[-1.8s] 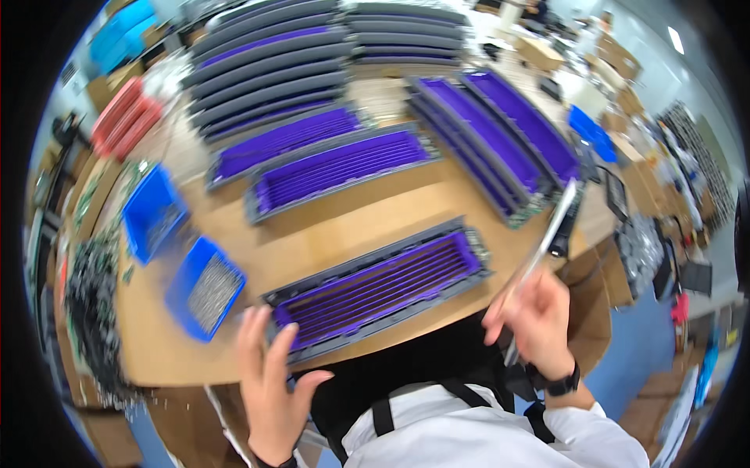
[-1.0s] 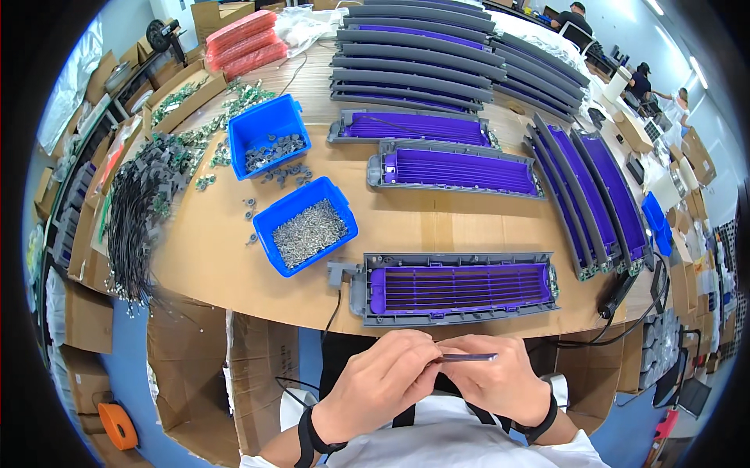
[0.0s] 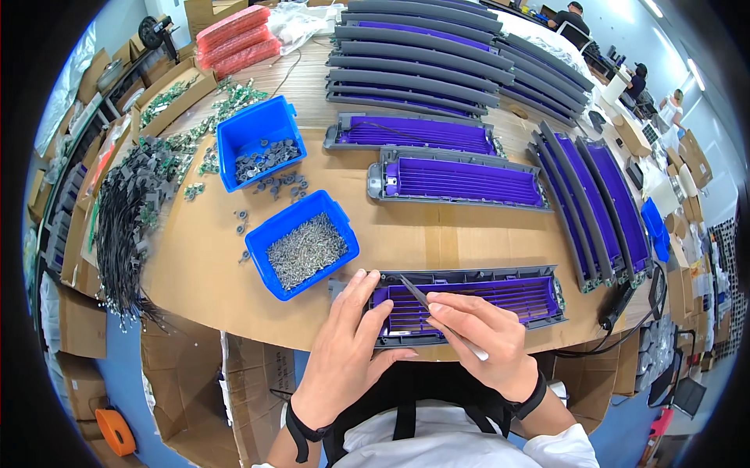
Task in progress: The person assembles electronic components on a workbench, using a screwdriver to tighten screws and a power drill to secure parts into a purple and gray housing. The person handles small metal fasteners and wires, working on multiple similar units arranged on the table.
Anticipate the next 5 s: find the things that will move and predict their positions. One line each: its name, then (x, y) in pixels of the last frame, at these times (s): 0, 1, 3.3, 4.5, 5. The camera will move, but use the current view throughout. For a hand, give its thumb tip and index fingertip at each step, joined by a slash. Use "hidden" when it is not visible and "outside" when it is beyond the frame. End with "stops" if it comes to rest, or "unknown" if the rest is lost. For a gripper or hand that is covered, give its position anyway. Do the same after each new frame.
metal tweezers: (445, 318) (435, 327) (518, 361) (438, 273) (401, 292)
purple and gray slatted housing: (463, 307) (459, 308) (471, 323) (466, 314) (472, 322)
left hand: (406, 354)/(391, 304) (399, 350)/(391, 316) (241, 264)/(238, 257) (405, 348)/(394, 325) (367, 318)/(370, 301)
right hand: (433, 322)/(436, 305) (432, 338)/(433, 320) (492, 360)/(496, 361) (455, 282)/(454, 273) (434, 292)/(429, 283)

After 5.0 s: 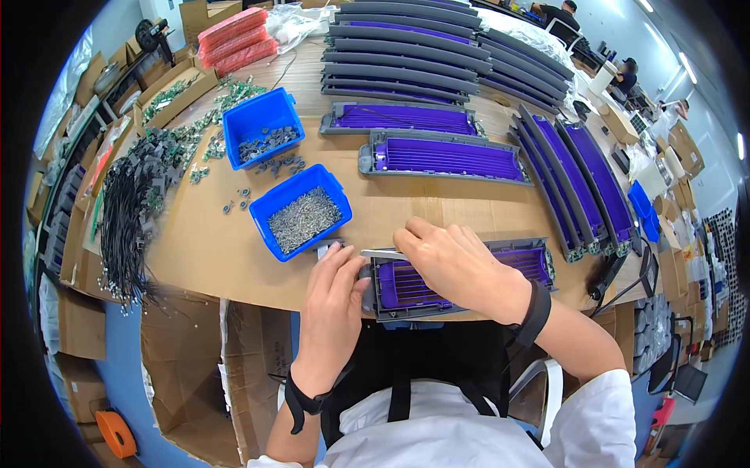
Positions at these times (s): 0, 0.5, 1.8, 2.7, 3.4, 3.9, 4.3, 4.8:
metal tweezers: (390, 254) (393, 255) (417, 253) (419, 252) (635, 213) (637, 273) (655, 263) hidden
gray connector with black cable: (327, 247) (327, 247) (327, 247) (327, 247) (327, 247) (335, 248) (319, 249) (310, 246)
left hand: (359, 278)/(362, 261) (384, 265)/(388, 245) (387, 264)/(390, 253) (387, 263)/(388, 251) (375, 264)/(377, 242) (328, 273)/(317, 260) (321, 270)/(305, 269) (301, 266)/(296, 262)
right hand: (421, 254)/(416, 245) (419, 257)/(414, 245) (455, 265)/(441, 252) (452, 260)/(442, 253) (633, 246)/(637, 206) (632, 285)/(630, 275) (648, 278)/(655, 262) (484, 322)/(484, 271)

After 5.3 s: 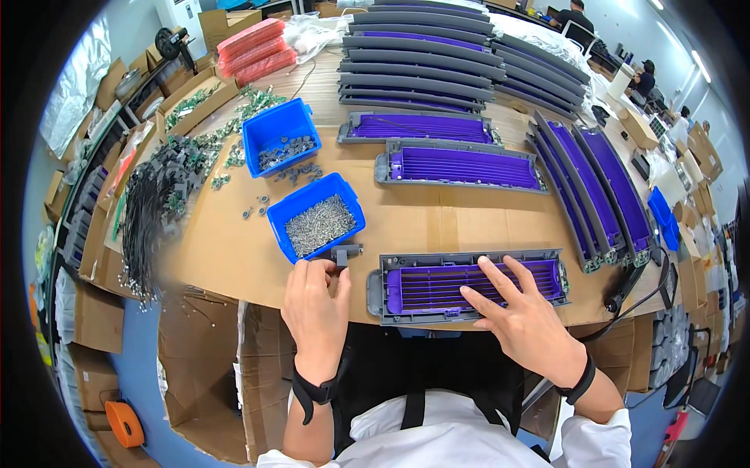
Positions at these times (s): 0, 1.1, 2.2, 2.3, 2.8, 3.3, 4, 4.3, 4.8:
gray connector with black cable: (345, 254) (398, 255) (394, 268) (395, 269) (401, 278) (401, 279) (394, 276) (390, 276) (388, 274)
left hand: (343, 275)/(331, 272) (386, 297)/(384, 284) (387, 299)/(385, 272) (392, 296)/(386, 262) (393, 293)/(389, 270) (392, 296)/(389, 272) (384, 294)/(383, 271) (383, 291)/(380, 267) (381, 292)/(379, 265)
right hand: (480, 323)/(470, 291) (419, 249)/(416, 243) (415, 259)/(411, 258) (415, 260)/(411, 259) (422, 265)/(421, 264) (423, 263)/(420, 261) (415, 266)/(408, 258) (409, 269)/(406, 258) (406, 268)/(401, 258)

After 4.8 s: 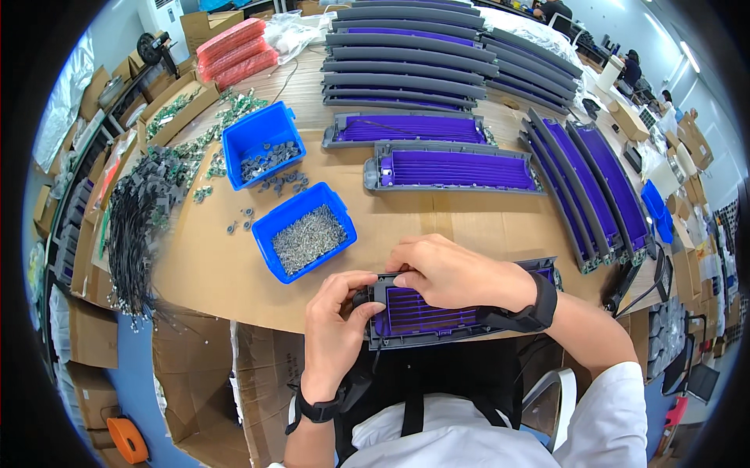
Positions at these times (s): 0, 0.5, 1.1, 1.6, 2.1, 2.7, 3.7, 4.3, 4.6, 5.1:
purple and gray slatted housing: (459, 304) (460, 304) (459, 305) (459, 305) (458, 305) (458, 303) (470, 301) (473, 297) (470, 301) (484, 299)
black electric screwdriver: (622, 288) (622, 288) (622, 288) (622, 288) (622, 288) (622, 288) (622, 288) (623, 274) (663, 285) (713, 248)
left hand: (377, 306)/(373, 279) (377, 307)/(371, 280) (379, 319)/(369, 277) (377, 311)/(370, 279) (375, 302)/(369, 279) (375, 302)/(369, 276) (351, 300)/(346, 271) (348, 296)/(343, 270) (349, 302)/(344, 277) (357, 291)/(356, 268)
right hand: (401, 281)/(396, 270) (401, 281)/(395, 269) (399, 279)/(393, 266) (397, 279)/(392, 266) (400, 278)/(395, 269) (398, 279)/(394, 269) (468, 278)/(471, 269) (624, 265)/(637, 260) (653, 286)/(667, 274) (695, 216)/(699, 216)

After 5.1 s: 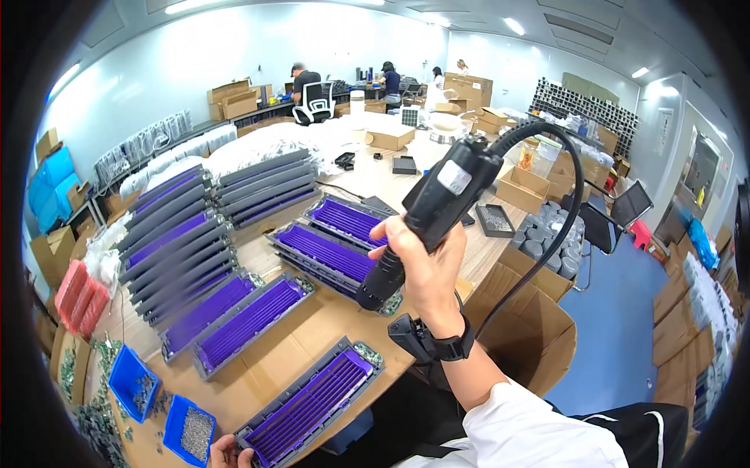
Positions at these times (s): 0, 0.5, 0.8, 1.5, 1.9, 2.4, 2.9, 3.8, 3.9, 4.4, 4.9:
purple and gray slatted housing: (312, 405) (309, 406) (308, 407) (298, 420) (291, 422) (288, 424) stops
black electric screwdriver: (424, 222) (411, 216) (421, 221) (158, 373) (177, 373) (185, 370) (185, 377) (171, 372) stops
left hand: (248, 449)/(234, 436) (248, 449)/(234, 436) (247, 450)/(231, 437) (259, 448)/(241, 436) (260, 446)/(239, 434) (259, 446)/(239, 435) (259, 447)/(238, 436) (261, 446)/(223, 429) (261, 447)/(221, 429) (264, 447)/(215, 424) (261, 446)/(216, 424)
right hand: (384, 222)/(399, 210) (384, 215)/(390, 183) (483, 193)/(386, 191) (160, 352)/(145, 298) (162, 409)/(145, 377) (169, 407)/(156, 377) (170, 408)/(156, 381) (162, 394)/(148, 364) (161, 394)/(147, 363) (158, 387)/(144, 358) (160, 388)/(144, 358)

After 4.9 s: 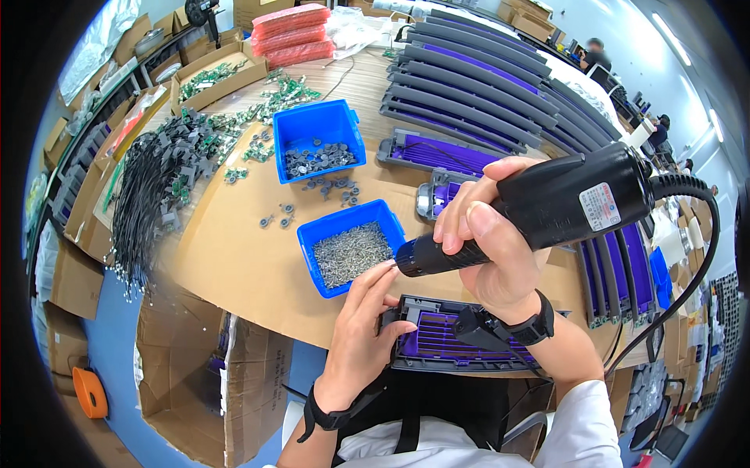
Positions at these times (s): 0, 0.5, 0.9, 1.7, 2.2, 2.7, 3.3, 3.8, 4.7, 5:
black electric screwdriver: (530, 213) (531, 213) (546, 219) (558, 231) (586, 248) (570, 259) (563, 257) (555, 249) (511, 204) (495, 204)
left hand: (411, 326)/(399, 268) (410, 327)/(400, 271) (411, 327)/(407, 283) (410, 328)/(415, 289) (410, 326)/(410, 297) stops
right hand: (473, 204)/(482, 151) (470, 207)/(480, 154) (484, 215)/(496, 161) (485, 228)/(498, 175) (500, 259)/(527, 202) (467, 281)/(499, 231) (456, 287)/(487, 236) (454, 284)/(487, 242) (428, 206)/(451, 161) (408, 214)/(432, 169)

